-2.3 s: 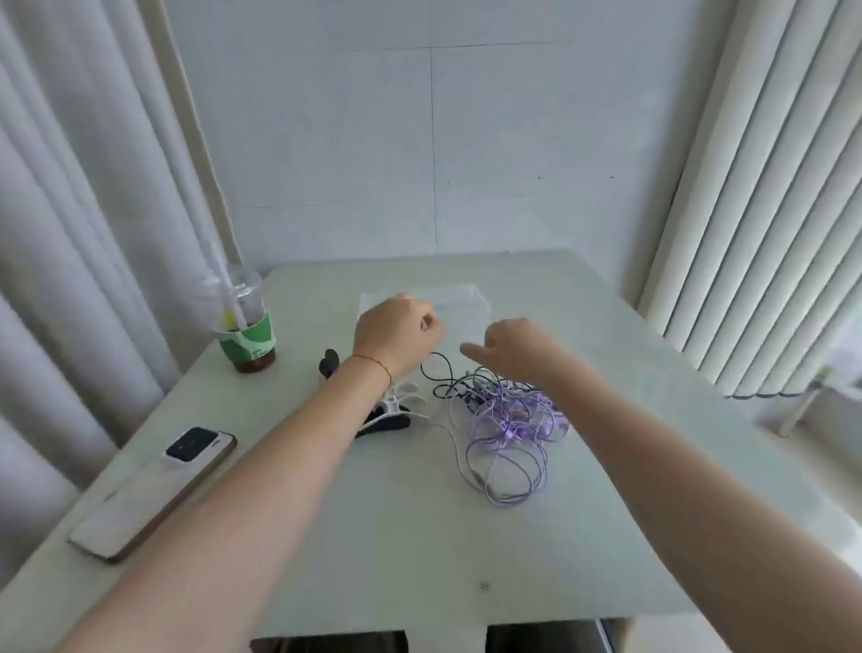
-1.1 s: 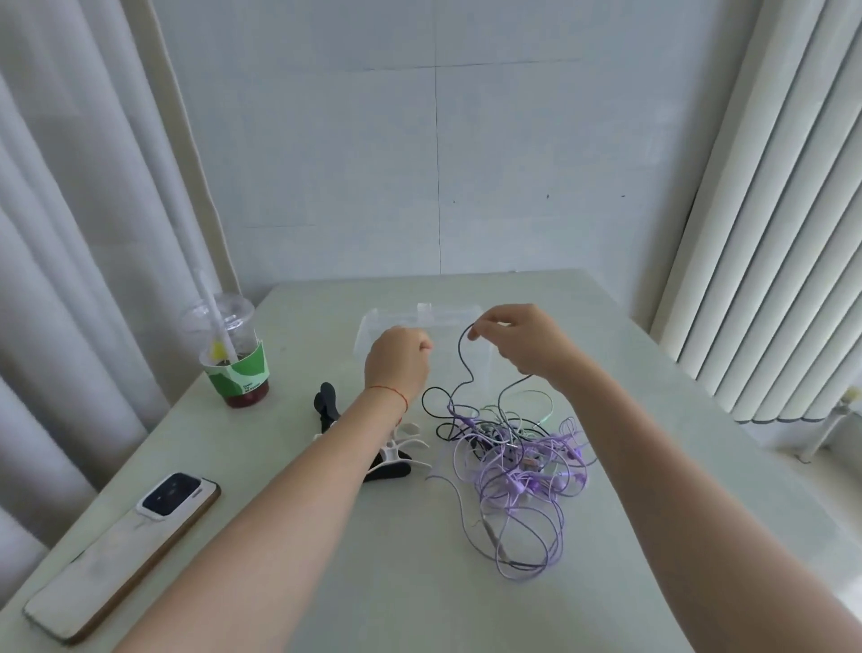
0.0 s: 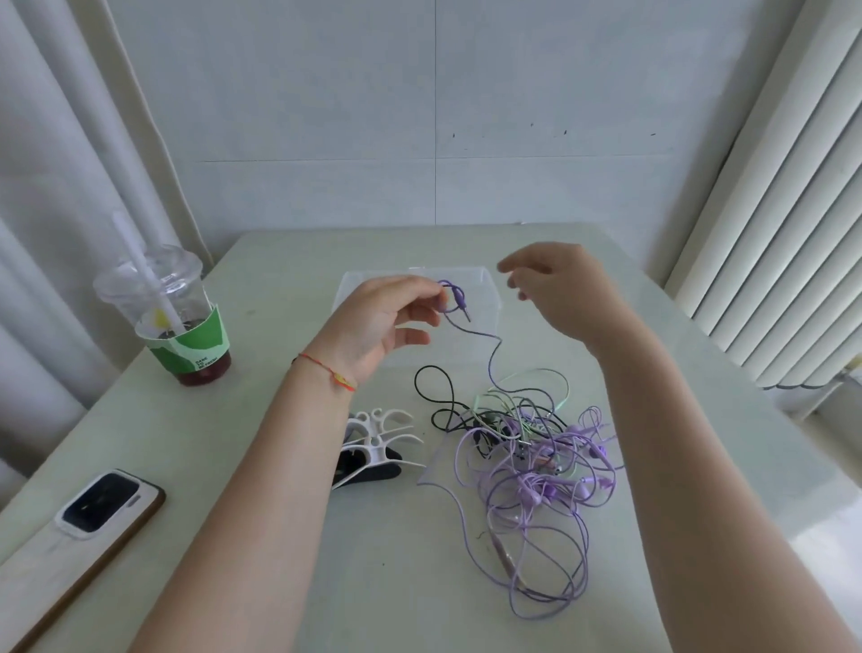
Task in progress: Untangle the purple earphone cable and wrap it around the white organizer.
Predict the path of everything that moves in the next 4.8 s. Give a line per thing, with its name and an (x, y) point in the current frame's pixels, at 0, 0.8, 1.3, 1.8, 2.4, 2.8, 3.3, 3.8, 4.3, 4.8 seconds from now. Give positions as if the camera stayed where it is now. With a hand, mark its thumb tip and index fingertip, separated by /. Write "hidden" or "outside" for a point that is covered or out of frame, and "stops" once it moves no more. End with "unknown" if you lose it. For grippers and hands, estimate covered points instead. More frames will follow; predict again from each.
dark purple earphone cable: (485, 343) (498, 322) (479, 301) (483, 311) (472, 297) (476, 308) (504, 346) (456, 314) (473, 359) (387, 371)
left hand: (437, 290)/(448, 302) (442, 273)/(454, 281) (442, 273)/(449, 275) (448, 292)/(456, 292) (440, 290)/(437, 275) (433, 290)/(443, 271) (466, 303)/(466, 321) (300, 252)/(330, 275) (478, 375)/(482, 395) (288, 327)/(310, 328)
right hand: (523, 274)/(498, 267) (474, 285)/(466, 289) (462, 275)/(466, 282) (476, 293)/(475, 301) (481, 283)/(483, 284) (479, 300)/(479, 304) (466, 307)/(470, 314) (492, 332)/(487, 350) (508, 295)/(490, 305) (464, 390)/(469, 403)

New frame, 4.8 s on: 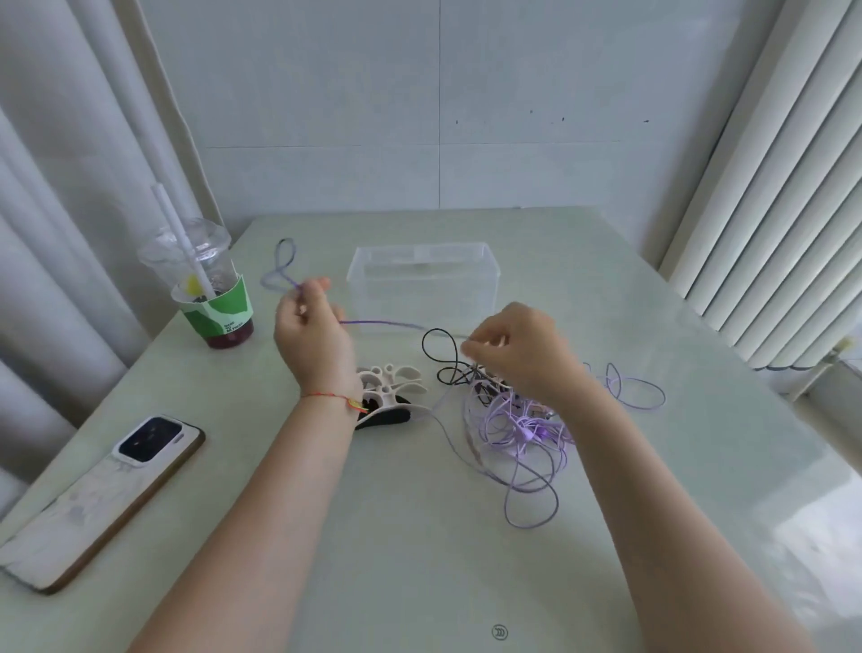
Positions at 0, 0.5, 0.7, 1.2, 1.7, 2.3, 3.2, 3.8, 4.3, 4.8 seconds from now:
dark purple earphone cable: (397, 326) (465, 341) (454, 311) (400, 308) (454, 342) (477, 297) (469, 278) (474, 263) (475, 269) (480, 282)
tangled bundle of lilac, green and black earphones: (516, 424) (516, 424) (516, 424) (512, 389) (513, 366) (506, 343) (501, 354) (502, 334) (509, 348) (511, 358)
left hand: (311, 286)/(330, 287) (471, 364)/(478, 358) (447, 327)/(449, 337) (363, 284)/(367, 295) (398, 279)/(393, 301) (479, 279)/(476, 276) (426, 236)/(447, 250) (484, 313)/(470, 315) (448, 299)/(457, 284) (495, 294)/(493, 298)
right hand: (465, 342)/(470, 354) (493, 288)/(465, 285) (493, 292)/(482, 283) (493, 341)/(484, 340) (502, 306)/(496, 306) (480, 261)/(477, 265) (469, 295)/(461, 303) (492, 249)/(492, 252) (498, 274)/(496, 281) (479, 262)/(468, 259)

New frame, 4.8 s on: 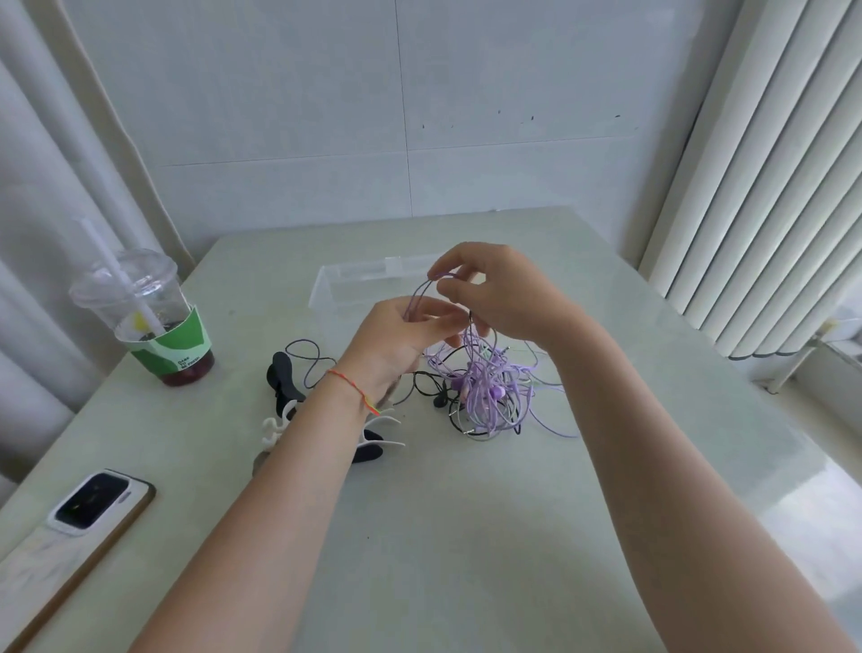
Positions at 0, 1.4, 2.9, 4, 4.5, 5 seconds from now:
dark purple earphone cable: (447, 303) (413, 297) (423, 296) (445, 291) stops
tangled bundle of lilac, green and black earphones: (485, 384) (470, 365) (469, 377) (470, 366) (469, 372) (467, 372)
left hand: (465, 314)/(462, 319) (397, 286)/(398, 291) (412, 277)/(428, 292) (452, 325)/(450, 316) (445, 327)/(440, 321) (453, 327)/(450, 321)
right hand: (444, 281)/(433, 278) (457, 309)/(451, 311) (460, 295)/(454, 301) (456, 283)/(446, 283) (456, 285)/(458, 298) (462, 260)/(451, 272)

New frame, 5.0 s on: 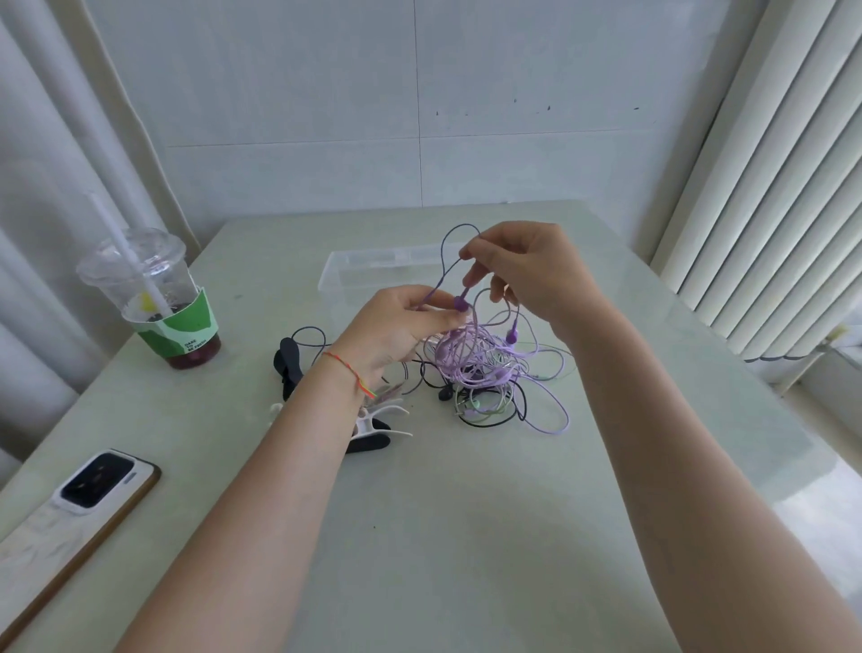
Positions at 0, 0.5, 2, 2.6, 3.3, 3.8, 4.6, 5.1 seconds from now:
dark purple earphone cable: (462, 285) (463, 306) (430, 312) (424, 314) (468, 253) (434, 279) (442, 279) (429, 306)
left hand: (465, 317)/(462, 311) (443, 298)/(437, 315) (407, 289)/(428, 290) (425, 268)/(433, 287) (395, 266)/(409, 289) (418, 267)/(404, 304) (419, 292)/(417, 295) (442, 285)/(435, 312)
right hand: (478, 248)/(466, 261) (493, 291)/(530, 277) (478, 277)/(434, 260) (429, 287)/(442, 291) (536, 246)/(527, 240) (453, 268)/(458, 289) (471, 260)/(472, 267) (435, 282)/(407, 275)

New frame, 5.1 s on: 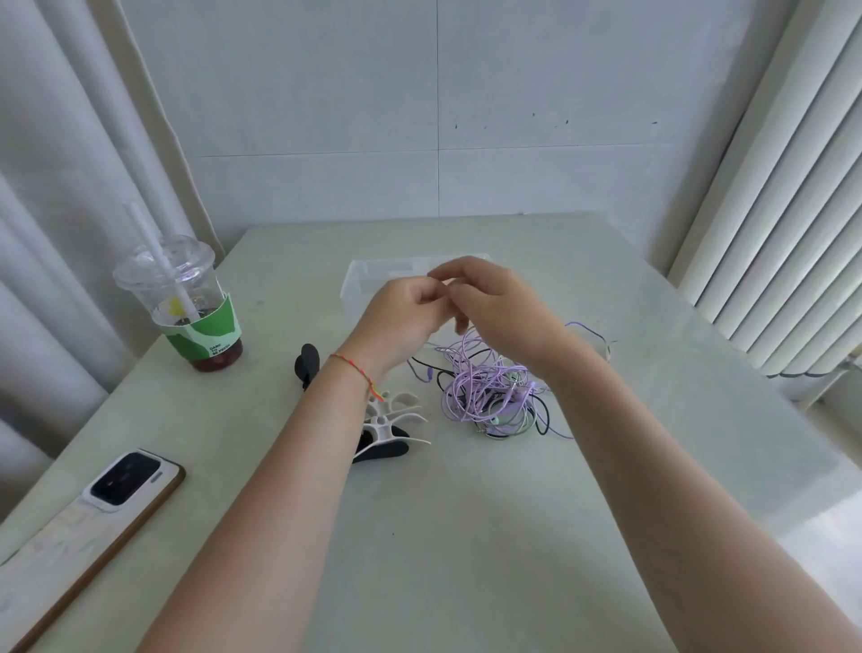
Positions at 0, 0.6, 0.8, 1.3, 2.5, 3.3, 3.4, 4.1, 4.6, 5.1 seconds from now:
dark purple earphone cable: (451, 316) (477, 267) (445, 285) (427, 290) (470, 309) (460, 303) (462, 304) (439, 287) (441, 293) (469, 299)
left hand: (464, 296)/(456, 322) (437, 283)/(456, 286) (437, 253)/(461, 243) (431, 272)/(445, 256) (467, 297)/(495, 309) (447, 284)/(455, 302) (452, 291)/(466, 306) (437, 260)/(449, 248) (449, 273)/(465, 264) (471, 282)/(493, 286)
right hand: (458, 293)/(430, 285) (517, 267)/(502, 276) (483, 293)/(470, 307) (434, 327)/(437, 336) (489, 269)/(473, 278) (471, 282)/(469, 290) (475, 282)/(470, 288) (463, 320)/(451, 336) (465, 322)/(464, 337) (491, 257)/(476, 264)

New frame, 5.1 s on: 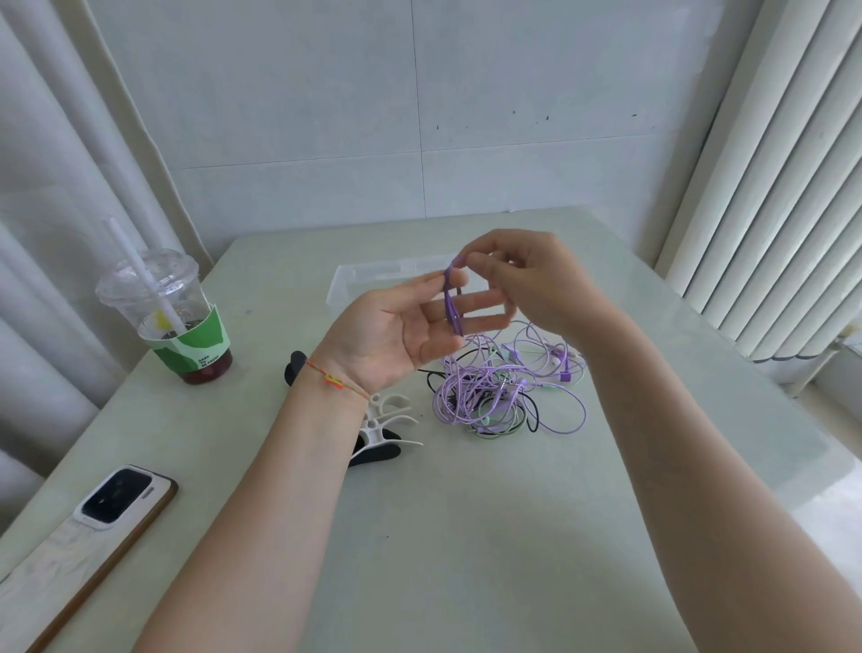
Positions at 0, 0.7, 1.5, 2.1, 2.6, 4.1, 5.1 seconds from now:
dark purple earphone cable: (453, 299) (431, 288) (455, 300) (431, 269) (418, 294) (442, 306) (426, 281)
left hand: (452, 282)/(474, 285) (428, 277)/(442, 263) (442, 276)/(451, 289) (418, 249)/(434, 241) (430, 276)/(440, 273) (435, 274)/(438, 302) (406, 251)/(422, 246)
right hand: (472, 256)/(458, 264) (448, 320)/(442, 329) (465, 268)/(461, 280) (459, 297)/(446, 308) (453, 318)/(446, 321) (450, 286)/(455, 279) (455, 277)/(447, 299)

